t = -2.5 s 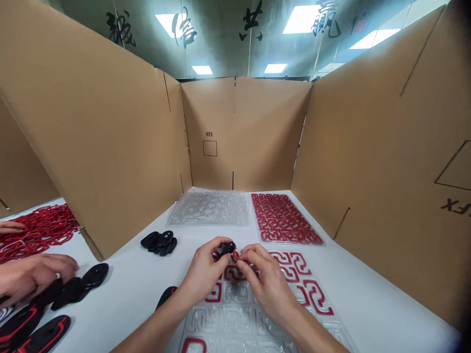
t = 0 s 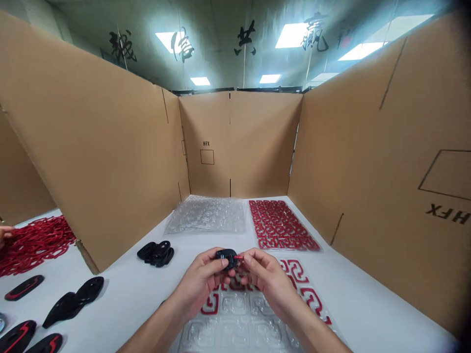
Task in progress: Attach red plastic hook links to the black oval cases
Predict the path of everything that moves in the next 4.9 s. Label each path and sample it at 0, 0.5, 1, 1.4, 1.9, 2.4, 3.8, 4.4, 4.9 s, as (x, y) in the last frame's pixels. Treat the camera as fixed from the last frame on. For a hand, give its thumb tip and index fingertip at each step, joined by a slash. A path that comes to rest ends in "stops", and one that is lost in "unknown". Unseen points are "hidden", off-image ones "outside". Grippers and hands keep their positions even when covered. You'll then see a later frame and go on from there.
black oval case: (226, 259) (226, 259) (226, 267) (224, 269) (222, 263) (228, 270) (235, 269) (233, 271) (231, 267)
red plastic hook link: (238, 258) (239, 262) (242, 268) (237, 265) (236, 262) (243, 269) (243, 259) stops
left hand: (232, 263)/(233, 260) (227, 257)/(232, 259) (231, 262)/(231, 265) (236, 265)/(226, 272) (228, 258)/(226, 256) (237, 267)/(228, 270) (237, 264)/(250, 263) (236, 259)/(246, 274) (234, 257)/(242, 268)

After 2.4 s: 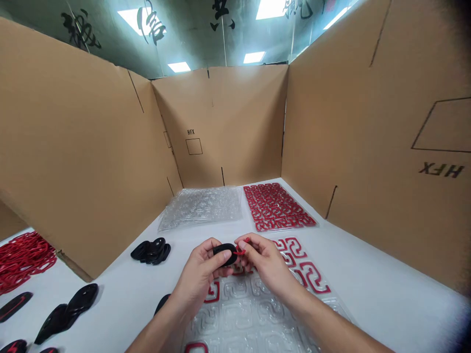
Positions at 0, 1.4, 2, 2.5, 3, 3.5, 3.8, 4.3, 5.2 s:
red plastic hook link: (240, 252) (239, 243) (238, 244) (237, 244) (237, 250) (242, 250) (244, 251) (240, 239) (240, 238)
left hand: (233, 251)/(224, 255) (233, 248)/(247, 245) (231, 244)/(244, 256) (229, 242)/(239, 252) (229, 243)/(231, 240) (229, 246)/(235, 241) (231, 250)/(238, 248) (228, 244)/(232, 241) (234, 264)/(234, 246)
right hand: (237, 242)/(236, 248) (244, 236)/(244, 251) (242, 238)/(242, 252) (242, 239)/(242, 251) (238, 240)/(239, 252) (244, 234)/(239, 240) (246, 233)/(238, 237) (237, 244)/(237, 251) (238, 243)/(241, 246)

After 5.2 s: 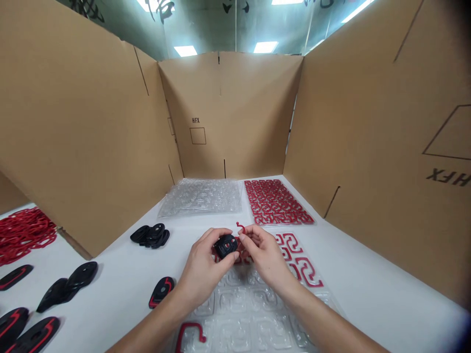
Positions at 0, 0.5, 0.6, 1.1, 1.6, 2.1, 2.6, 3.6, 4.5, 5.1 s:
black oval case: (226, 246) (220, 242) (222, 239) (226, 241) (224, 247) (221, 246) (221, 244) (224, 245) (220, 246) (204, 240)
left hand: (232, 253)/(234, 237) (225, 236)/(228, 227) (224, 235)/(227, 224) (232, 241)/(231, 226) (233, 240)/(231, 239) (233, 240)/(231, 238) (236, 243)/(233, 233) (227, 233)/(234, 235) (221, 227)/(231, 237) (220, 229)/(215, 229)
right hand: (239, 234)/(240, 237) (240, 233)/(240, 232) (240, 233)/(240, 231) (239, 233)/(241, 233) (236, 234)/(237, 240) (232, 239)/(231, 241) (236, 236)/(237, 238) (242, 240)/(243, 236) (242, 238)/(241, 238) (243, 236)/(245, 241)

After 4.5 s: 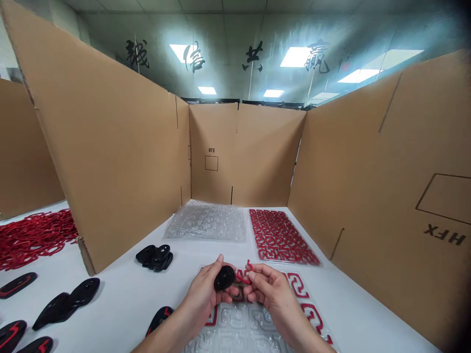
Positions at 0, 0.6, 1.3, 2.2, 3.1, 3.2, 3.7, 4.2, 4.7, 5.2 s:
black oval case: (224, 277) (210, 269) (217, 297) (216, 296) hidden hidden hidden hidden hidden (233, 288)
red plastic hook link: (246, 272) (250, 269) (244, 275) (243, 275) (236, 284) (234, 287) (230, 301) (225, 307) (222, 310) hidden
left hand: (227, 256)/(235, 269) (226, 259)/(221, 258) (237, 271)/(237, 283) (237, 271)/(235, 281) (229, 286)/(230, 289) (226, 289)/(229, 291) (219, 305)/(228, 310) (221, 300)/(226, 306) (231, 270)/(227, 287) (220, 253)/(241, 258)
right hand: (248, 272)/(245, 271) (248, 269)/(249, 275) (250, 269)/(244, 281) (251, 268)/(243, 279) (240, 292)/(233, 292) (240, 296)/(231, 292) (240, 314)/(230, 313) (240, 314)/(227, 311) (235, 313)/(223, 315) (238, 300)/(233, 277)

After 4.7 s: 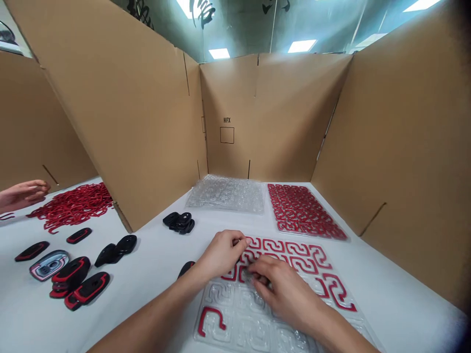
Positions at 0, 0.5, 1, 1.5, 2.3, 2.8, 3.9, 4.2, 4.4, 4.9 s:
black oval case: hidden (253, 253) (260, 250) (258, 248) (206, 234) (200, 241) stops
black oval case: (186, 269) (186, 269) (186, 269) (186, 269) (186, 269) (182, 280) (254, 247) (261, 236) (261, 235) (261, 243)
red plastic hook link: (194, 268) (194, 268) (194, 268) (194, 268) (194, 268) hidden (256, 252) (265, 238) (266, 237) (265, 242)
left hand: (251, 237)/(247, 252) (240, 221)/(261, 227) (262, 241)/(260, 250) (264, 254)/(264, 246) (207, 240)/(206, 233) (195, 265)/(185, 267) (261, 240)/(254, 245) (258, 239)/(260, 240) (259, 243)/(260, 242) (259, 252)/(259, 254)
right hand: (255, 275)/(244, 275) (258, 264)/(253, 244) (259, 264)/(257, 237) (264, 264)/(262, 234) (261, 257)/(254, 262) outside/(213, 311) (257, 261)/(252, 251) (263, 246)/(261, 239) (267, 242)/(268, 244) (264, 246)/(265, 250)

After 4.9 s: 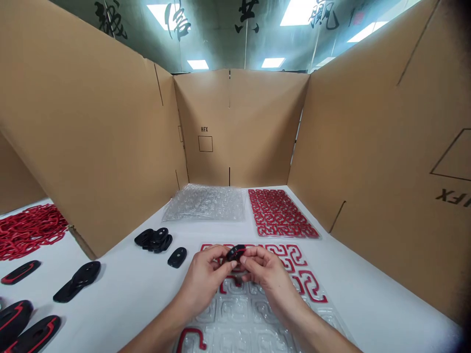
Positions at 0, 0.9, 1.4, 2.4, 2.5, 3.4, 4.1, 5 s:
black oval case: (234, 254) (225, 249) (224, 254) (237, 269) (237, 269) (233, 278) stops
red plastic hook link: (241, 251) (233, 258) (233, 258) (245, 254) (245, 253) (242, 261) (236, 258) (238, 258)
left hand: (237, 262)/(237, 263) (230, 251)/(228, 253) (232, 262)/(226, 260) (238, 271)/(237, 257) (239, 274)/(240, 256) (239, 268)/(240, 259) (238, 266)/(240, 261) (237, 261)/(241, 258)
right hand: (240, 256)/(242, 258) (234, 273)/(237, 282) (241, 265)/(234, 272) (251, 245)/(246, 251) (250, 246)/(246, 251) (238, 266)/(244, 263) (242, 256)/(240, 251) (244, 257)/(243, 256)

